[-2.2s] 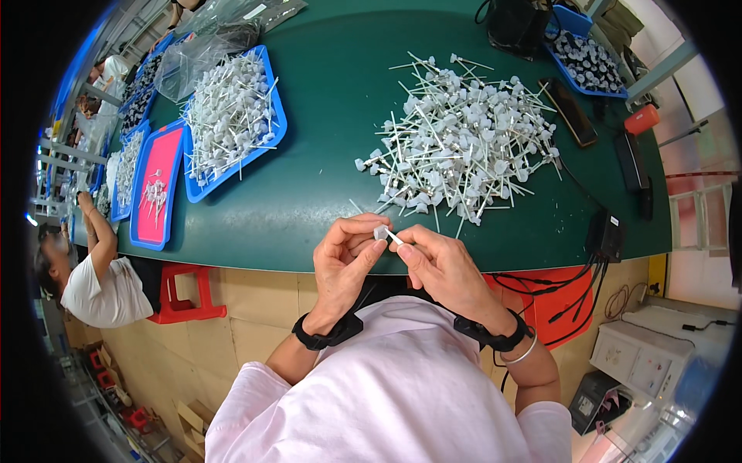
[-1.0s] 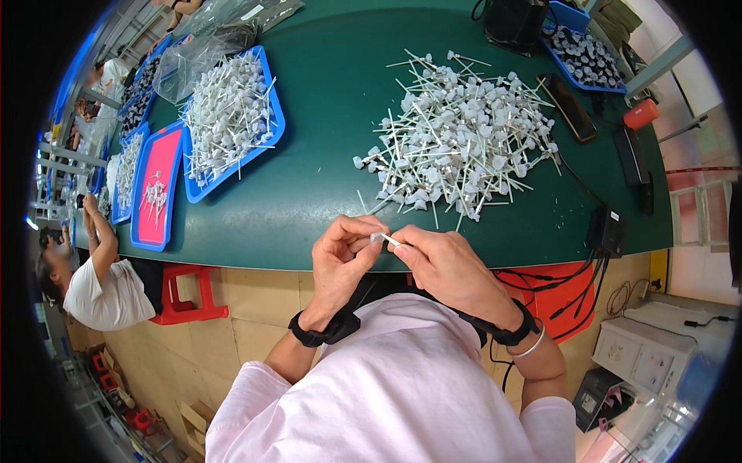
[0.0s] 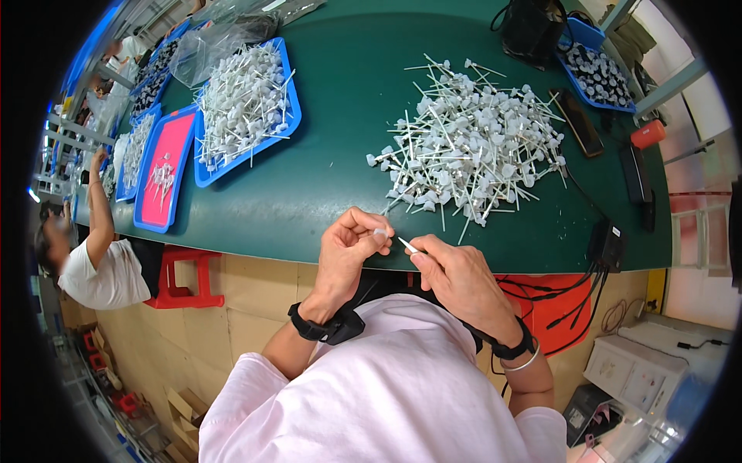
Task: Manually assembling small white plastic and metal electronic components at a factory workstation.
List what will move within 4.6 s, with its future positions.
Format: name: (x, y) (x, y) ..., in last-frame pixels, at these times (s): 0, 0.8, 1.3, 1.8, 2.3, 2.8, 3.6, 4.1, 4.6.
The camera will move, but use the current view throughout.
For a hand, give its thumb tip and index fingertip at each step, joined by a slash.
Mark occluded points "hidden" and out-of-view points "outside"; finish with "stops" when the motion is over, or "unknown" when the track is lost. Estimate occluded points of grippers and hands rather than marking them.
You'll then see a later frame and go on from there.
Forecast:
white-tipped tweezers: (410, 247) (415, 250) (430, 247) (450, 239) (450, 238) (410, 244) stops
white plastic component with stem: hidden hidden hidden (402, 187) (398, 213) (396, 238) stops
left hand: (383, 236)/(379, 230) (374, 230)/(378, 226) (213, 96)/(210, 84) (395, 196)/(394, 190) (388, 223)/(385, 215) (392, 251)/(393, 233) stops
right hand: (414, 256)/(416, 252) (420, 257)/(420, 256) (433, 255)/(427, 249) (451, 250)/(449, 240) (448, 249)/(446, 232) (415, 257)/(418, 241) stops

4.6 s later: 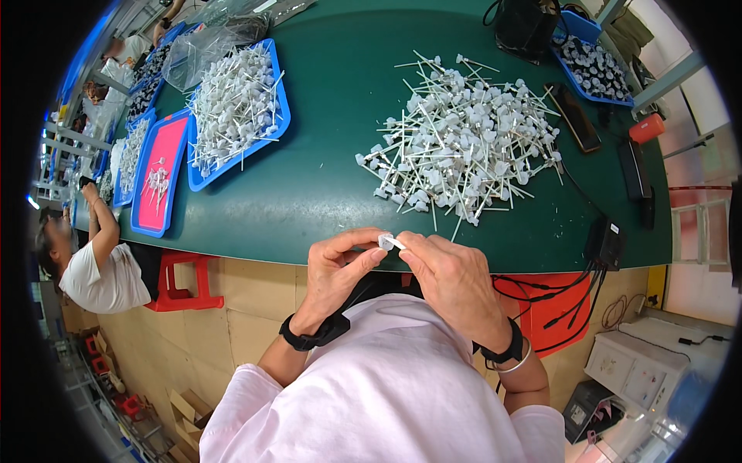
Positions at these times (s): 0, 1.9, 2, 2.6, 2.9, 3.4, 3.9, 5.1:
right hand: (405, 255)/(403, 239) (404, 252)/(402, 265) (406, 250)/(405, 262) (405, 258)/(413, 244) stops

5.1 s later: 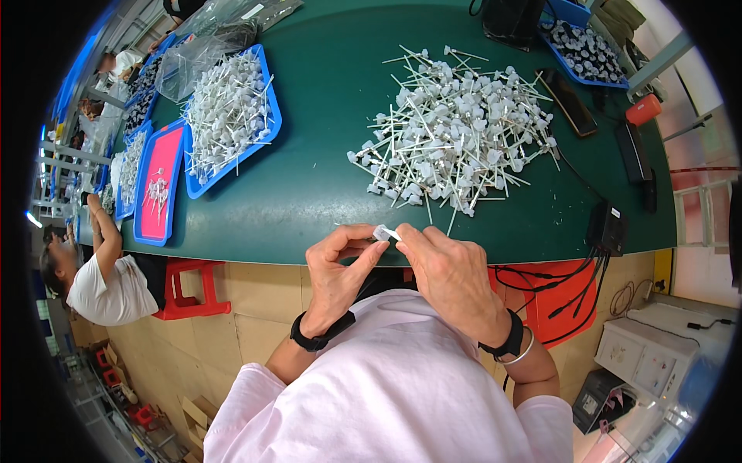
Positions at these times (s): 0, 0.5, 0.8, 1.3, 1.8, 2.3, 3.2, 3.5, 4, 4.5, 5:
white-tipped tweezers: (395, 236) (397, 236) (395, 237) (397, 239) (398, 239) (400, 242) (411, 237) (402, 242) stops
right hand: (402, 248)/(407, 234) (405, 247)/(409, 235) (403, 246)/(407, 237) (404, 246)/(408, 238) (404, 247)/(410, 239) (404, 245)/(410, 243) (414, 249)/(416, 242) (407, 253)/(409, 237) (407, 251)/(410, 237) (410, 252)/(412, 240) (409, 252)/(401, 248)

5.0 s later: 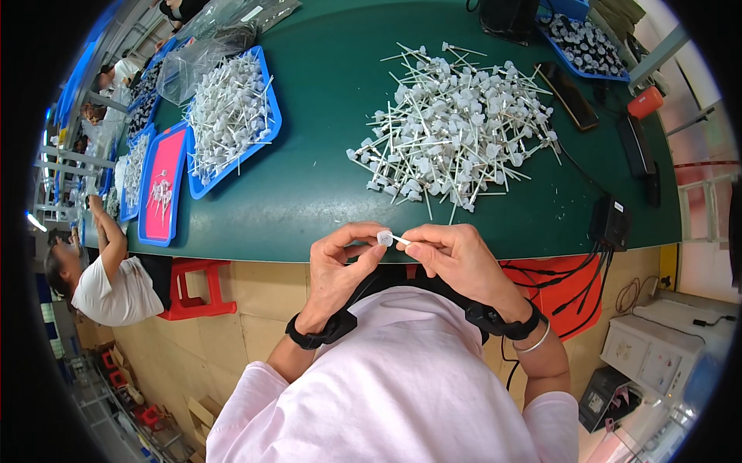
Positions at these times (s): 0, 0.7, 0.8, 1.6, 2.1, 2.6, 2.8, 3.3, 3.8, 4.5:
white-tipped tweezers: (405, 242) (402, 241) (401, 241) (407, 234) (414, 233) (417, 233) (414, 236) (418, 235) (422, 233) (399, 229)
white plastic component with stem: (385, 237) (385, 239) (386, 238) (367, 227) (357, 221) (203, 106) hidden hidden hidden hidden
white plastic component with stem: hidden hidden hidden hidden hidden hidden hidden hidden (345, 157) (379, 221)
left hand: (382, 250)/(383, 232) (382, 249)/(386, 233) (382, 249)/(386, 233) (367, 227)/(372, 223) (353, 217)/(360, 215) (208, 102)/(206, 102) (211, 103)/(199, 94) (374, 120)/(385, 109) (347, 169)/(334, 164) (380, 234)/(378, 213)
right hand: (408, 248)/(401, 244) (409, 248)/(410, 243) (412, 249)/(415, 243) (412, 240)/(416, 238) (419, 236)/(415, 234) (422, 236)/(417, 233) (421, 238)/(415, 233) (421, 241)/(418, 234) (428, 238)/(419, 232) (401, 241)/(402, 219)

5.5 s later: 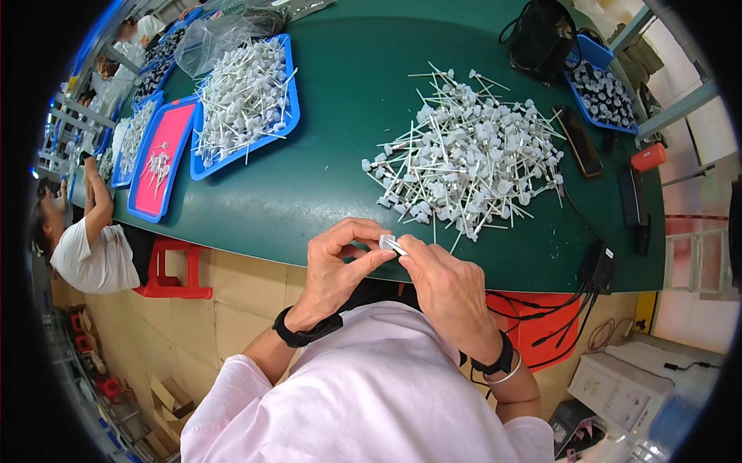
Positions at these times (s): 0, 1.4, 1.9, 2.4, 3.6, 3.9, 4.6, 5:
left hand: (388, 256)/(385, 239) (388, 263)/(385, 242) (385, 260)/(384, 243) (384, 260)/(384, 244) (384, 255)/(385, 238) (384, 256)/(383, 237) (379, 256)/(383, 238) (358, 255)/(361, 238)
right hand: (403, 262)/(405, 245) (407, 258)/(404, 251) (408, 257)/(402, 253) (407, 257)/(400, 259) (403, 261)/(415, 256) (407, 266)/(415, 251) (408, 259)/(408, 249) (408, 255)/(397, 268)

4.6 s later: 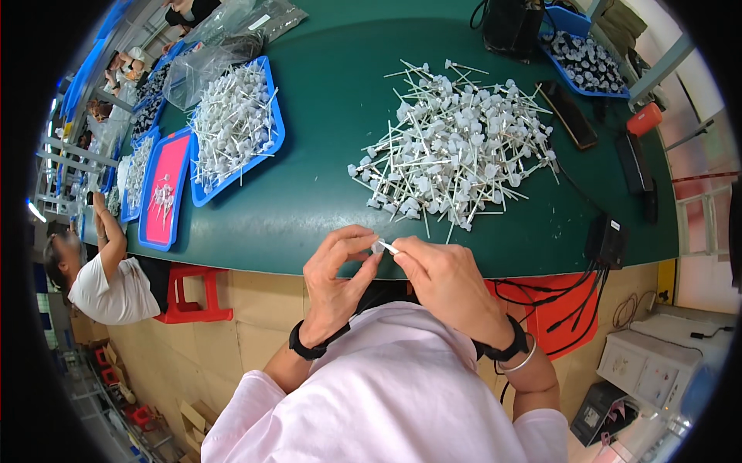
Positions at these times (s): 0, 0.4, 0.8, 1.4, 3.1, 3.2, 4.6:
left hand: (375, 257)/(374, 239) (357, 259)/(357, 241) (376, 257)/(373, 237) (380, 259)/(379, 239) (382, 257)/(381, 237) (381, 257)/(381, 237) (380, 252)/(376, 233)
right hand: (400, 256)/(399, 246) (399, 252)/(392, 266) (404, 250)/(392, 270) (402, 252)/(393, 267) (419, 262)/(414, 255) (418, 262)/(413, 255) (407, 256)/(408, 244)

